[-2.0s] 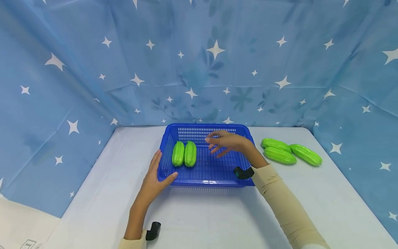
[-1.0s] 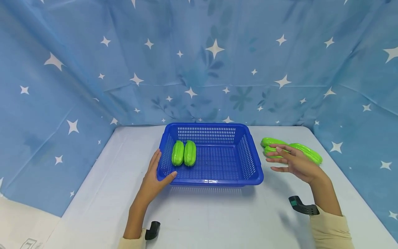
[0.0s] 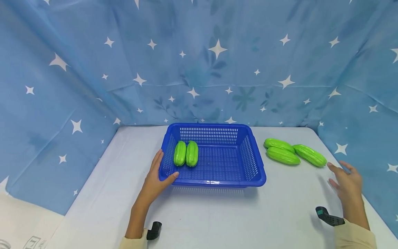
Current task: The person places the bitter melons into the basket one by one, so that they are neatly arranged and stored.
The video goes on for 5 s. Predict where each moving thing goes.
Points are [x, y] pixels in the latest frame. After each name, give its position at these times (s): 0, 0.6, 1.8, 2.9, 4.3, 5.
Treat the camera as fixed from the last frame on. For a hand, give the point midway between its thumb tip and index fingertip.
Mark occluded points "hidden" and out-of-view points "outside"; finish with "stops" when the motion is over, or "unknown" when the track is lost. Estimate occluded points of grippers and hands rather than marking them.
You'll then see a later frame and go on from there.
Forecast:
green bitter melon: [310, 156] [310, 156] [310, 155] [312, 155] [320, 152] [312, 140]

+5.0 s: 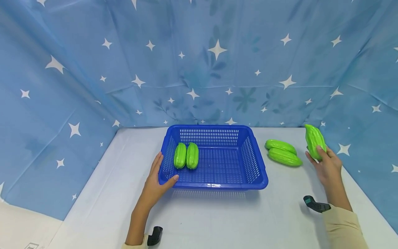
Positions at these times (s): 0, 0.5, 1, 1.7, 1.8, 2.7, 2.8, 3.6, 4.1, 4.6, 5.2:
green bitter melon: [315, 142] [298, 130] [275, 126] [247, 132] [245, 135] [232, 140] [230, 140] [213, 151] [210, 155] [206, 157] [205, 156]
right hand: [322, 143] [305, 136] [282, 130] [254, 133] [252, 134] [238, 135] [235, 135] [216, 148] [212, 152] stops

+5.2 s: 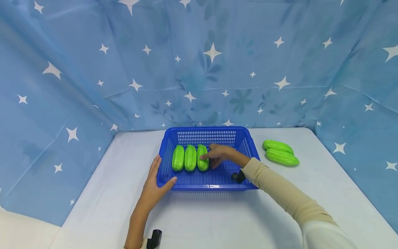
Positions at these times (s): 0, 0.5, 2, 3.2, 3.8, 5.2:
right hand: [208, 155] [206, 157] [206, 155] [219, 140] [279, 124] [295, 158]

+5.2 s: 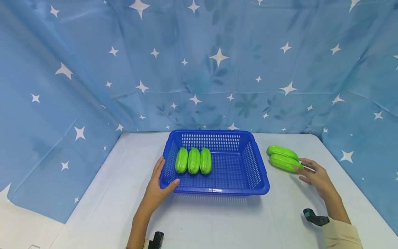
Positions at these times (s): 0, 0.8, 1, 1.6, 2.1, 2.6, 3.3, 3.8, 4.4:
green bitter melon: [285, 163] [287, 163] [286, 163] [287, 164] [288, 162] [294, 158] [300, 156] [303, 163] [296, 160]
right hand: [301, 164] [298, 165] [297, 164] [297, 166] [299, 165] [305, 159] [312, 155] [312, 149] [305, 145]

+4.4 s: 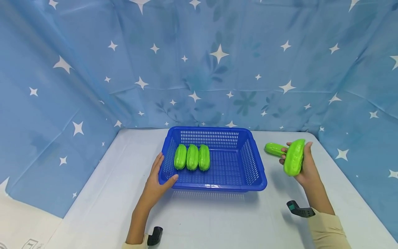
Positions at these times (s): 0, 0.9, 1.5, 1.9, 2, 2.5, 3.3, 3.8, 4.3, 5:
green bitter melon: [294, 158] [282, 147] [265, 139] [255, 136] [253, 136] [246, 138] [232, 140] [222, 147] [219, 154] [217, 156]
right hand: [302, 143] [284, 138] [270, 128] [261, 127] [259, 127] [250, 127] [232, 129] [220, 138] [219, 147] [217, 151]

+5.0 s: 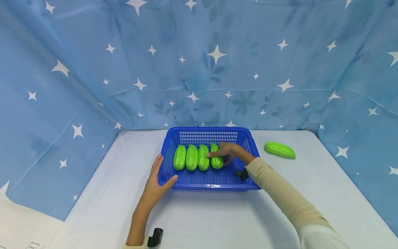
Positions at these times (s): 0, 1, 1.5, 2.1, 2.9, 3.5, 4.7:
right hand: [216, 151] [217, 153] [218, 154] [220, 152] [261, 130] [299, 138] [286, 148]

